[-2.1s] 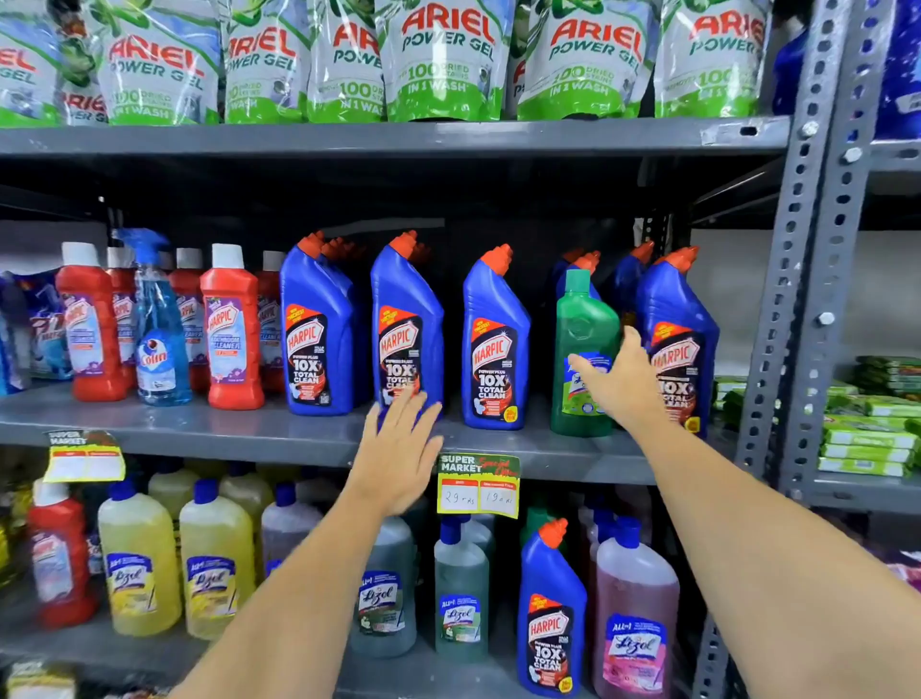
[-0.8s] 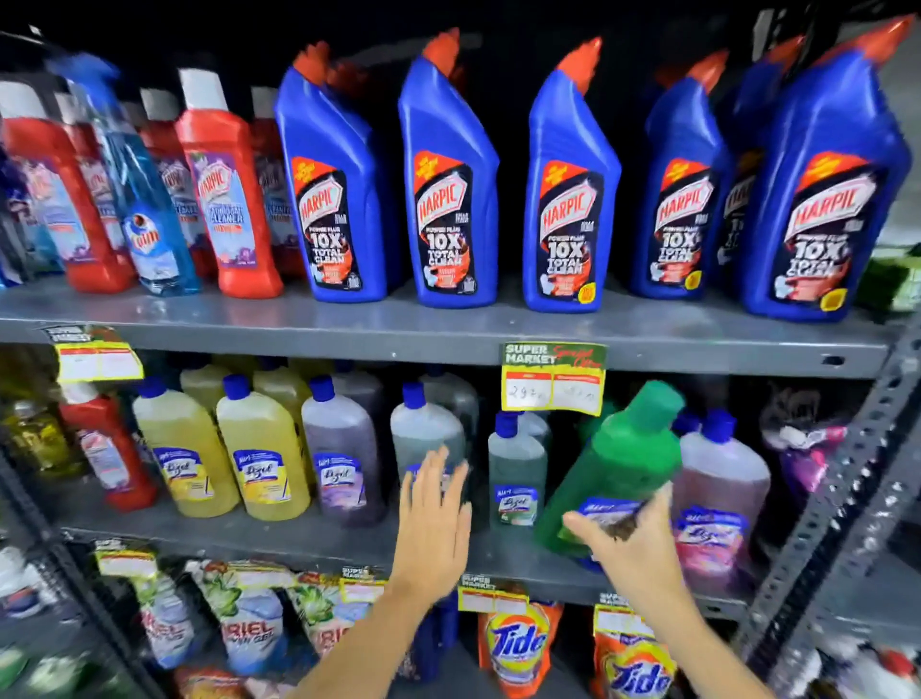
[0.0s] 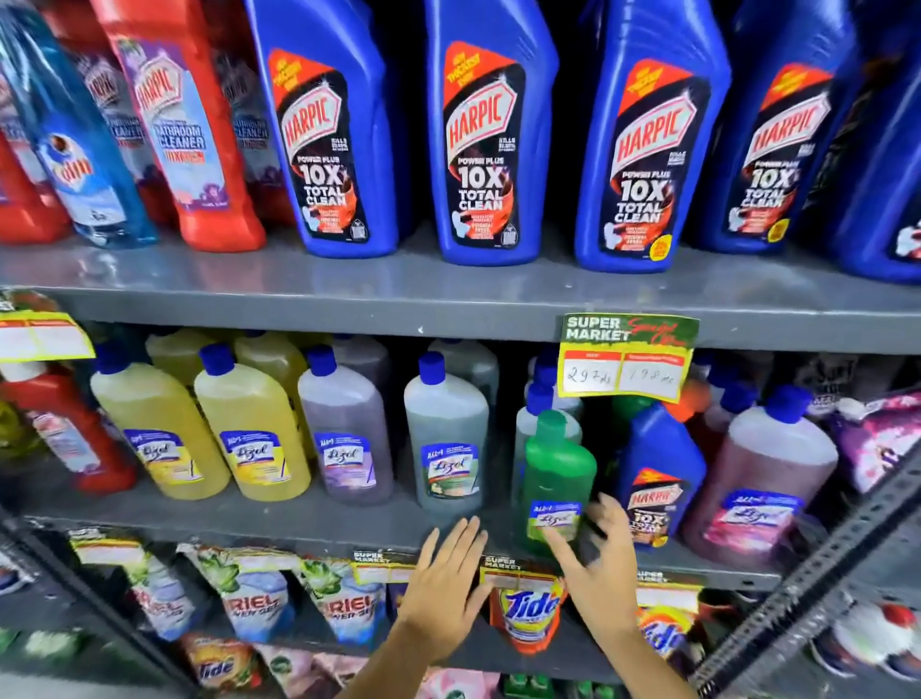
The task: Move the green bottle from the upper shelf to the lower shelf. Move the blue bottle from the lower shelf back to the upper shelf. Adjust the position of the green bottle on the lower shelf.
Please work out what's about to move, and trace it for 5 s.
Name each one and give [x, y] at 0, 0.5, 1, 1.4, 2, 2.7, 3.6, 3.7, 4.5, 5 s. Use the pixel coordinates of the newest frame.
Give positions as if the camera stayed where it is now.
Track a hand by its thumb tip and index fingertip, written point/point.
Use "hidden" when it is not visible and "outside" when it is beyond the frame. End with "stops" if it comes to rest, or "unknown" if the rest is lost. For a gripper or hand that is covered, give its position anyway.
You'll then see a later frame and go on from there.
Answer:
blue Harpic toilet cleaner bottle: [658, 476] [658, 471] [689, 495] outside [852, 122] [805, 121] [796, 121] [797, 119] [803, 132] [803, 132]
left hand: [488, 583]/[481, 543] [495, 584]/[481, 528] [513, 577]/[502, 509] [575, 343]/[561, 269] [581, 326]/[552, 272] [589, 328]/[550, 274] [577, 323]/[546, 280] [577, 324]/[547, 279] [530, 450]/[500, 383] [498, 584]/[469, 564]
right hand: [544, 531]/[587, 492] [602, 497]/[693, 481] [617, 516]/[719, 503] [839, 378]/outside [757, 182]/outside [706, 248]/[860, 180] [706, 247]/[843, 173] [706, 246]/[846, 172] [690, 417]/[707, 382] [509, 511]/[587, 469]

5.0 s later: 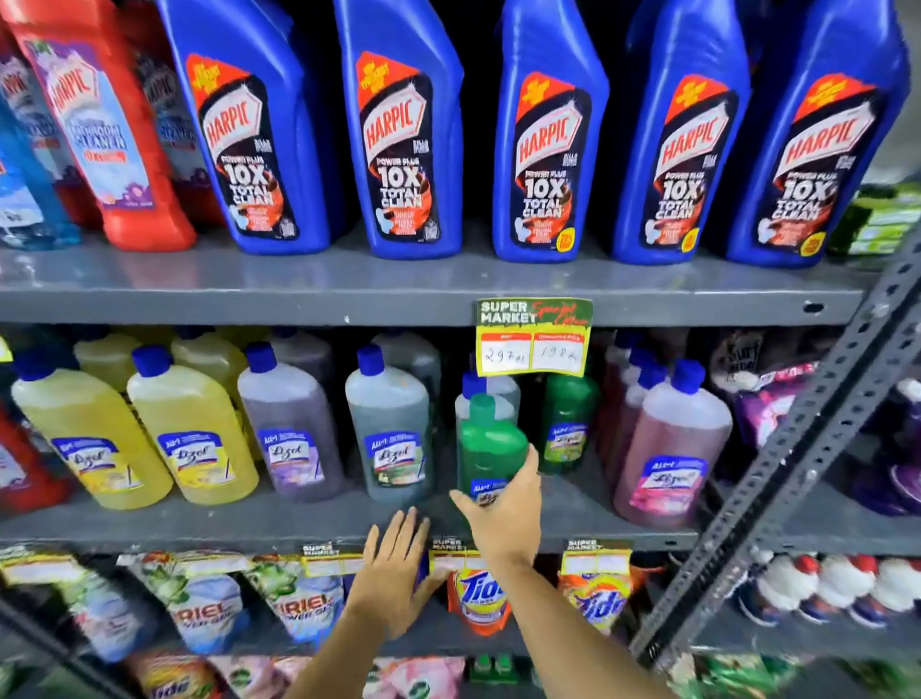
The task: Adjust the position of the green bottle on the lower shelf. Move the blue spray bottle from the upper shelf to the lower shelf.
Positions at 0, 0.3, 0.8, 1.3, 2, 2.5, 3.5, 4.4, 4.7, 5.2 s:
green Lizol bottle: [491, 460] [500, 460] [588, 457] [583, 451] [574, 441] [574, 441] hidden hidden hidden hidden
blue Colin spray bottle: [17, 180] [17, 180] [17, 180] [17, 180] [17, 180] [17, 180] [17, 180] outside outside outside
left hand: [443, 562]/[419, 548] [446, 563]/[424, 528] [450, 574]/[427, 517] [444, 561]/[415, 544] [446, 561]/[418, 538] [439, 562]/[415, 519] outside outside outside outside
right hand: [451, 493]/[524, 448] [463, 494]/[530, 455] [546, 490]/[621, 458] [541, 485]/[605, 449] [534, 472]/[601, 433] [543, 482]/[608, 465] outside outside/[7, 80] outside/[2, 80] outside

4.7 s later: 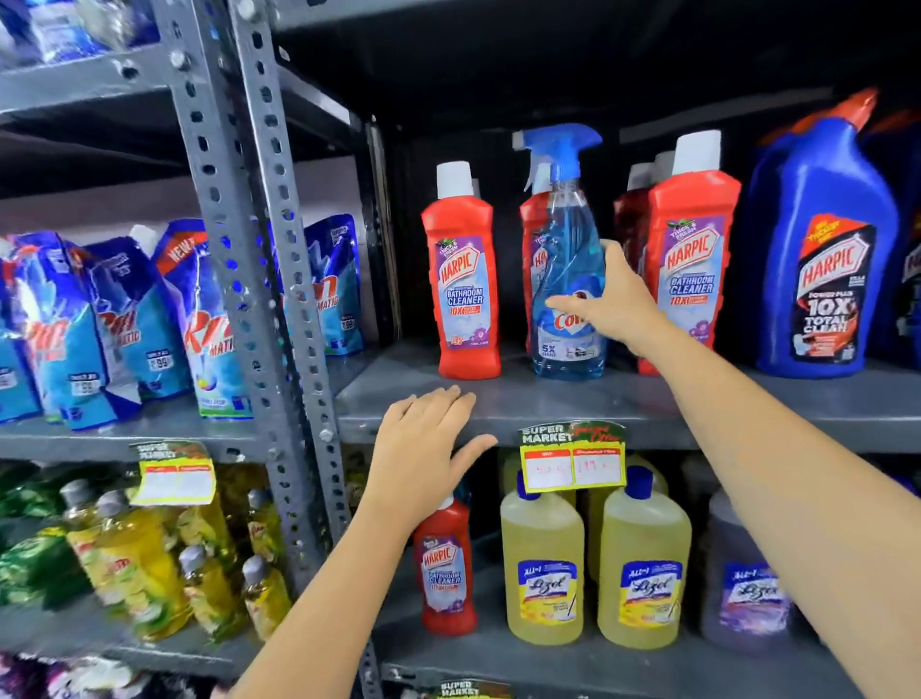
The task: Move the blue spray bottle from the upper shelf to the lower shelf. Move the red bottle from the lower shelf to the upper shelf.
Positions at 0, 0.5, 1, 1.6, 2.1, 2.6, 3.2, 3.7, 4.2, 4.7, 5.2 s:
blue Colin spray bottle: [566, 267] [583, 256] [513, 541] [533, 585] [536, 582] [532, 591] stops
red Harpic bathroom cleaner bottle: [445, 562] [445, 562] [445, 562] [445, 562] [445, 562] [445, 562] [444, 550] [448, 554] [591, 293] [565, 280] [564, 275]
left hand: [487, 434]/[464, 402] [474, 441]/[468, 402] [453, 654]/[449, 608] outside/[436, 643] outside/[436, 649] outside/[436, 644] outside/[434, 649] outside/[434, 648] [452, 456]/[450, 409] [471, 446]/[458, 407] [471, 446]/[458, 402]
right hand: [546, 303]/[581, 251] [559, 321]/[602, 252] [509, 600]/[540, 512] [533, 635]/[551, 569] [542, 649]/[569, 587] [547, 641]/[583, 590] [426, 588]/[481, 529] [441, 581]/[463, 545] [561, 349]/[602, 306] [560, 303]/[581, 267] [534, 397]/[565, 325]

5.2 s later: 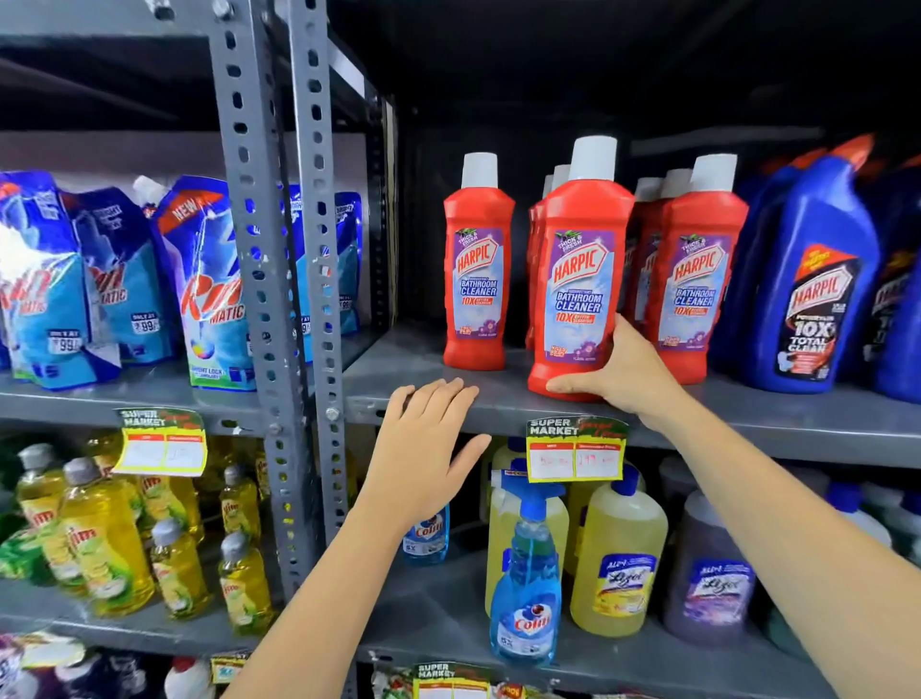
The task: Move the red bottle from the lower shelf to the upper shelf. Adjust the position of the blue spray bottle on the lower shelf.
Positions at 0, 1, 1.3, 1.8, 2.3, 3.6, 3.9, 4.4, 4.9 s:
blue Colin spray bottle: [527, 579] [527, 579] [527, 579] [527, 579] [528, 575] [421, 529] stops
left hand: [481, 433]/[468, 390] [484, 431]/[470, 391] [484, 432]/[471, 391] [465, 469]/[452, 407] [432, 691]/[422, 628] [426, 694]/[420, 631] stops
right hand: [544, 390]/[575, 323] [548, 364]/[564, 314] [548, 366]/[565, 314] [656, 403]/[654, 402] [528, 602]/[549, 566] [416, 569]/[436, 524] [420, 570]/[432, 517] [419, 570]/[435, 516] [417, 567]/[435, 525]

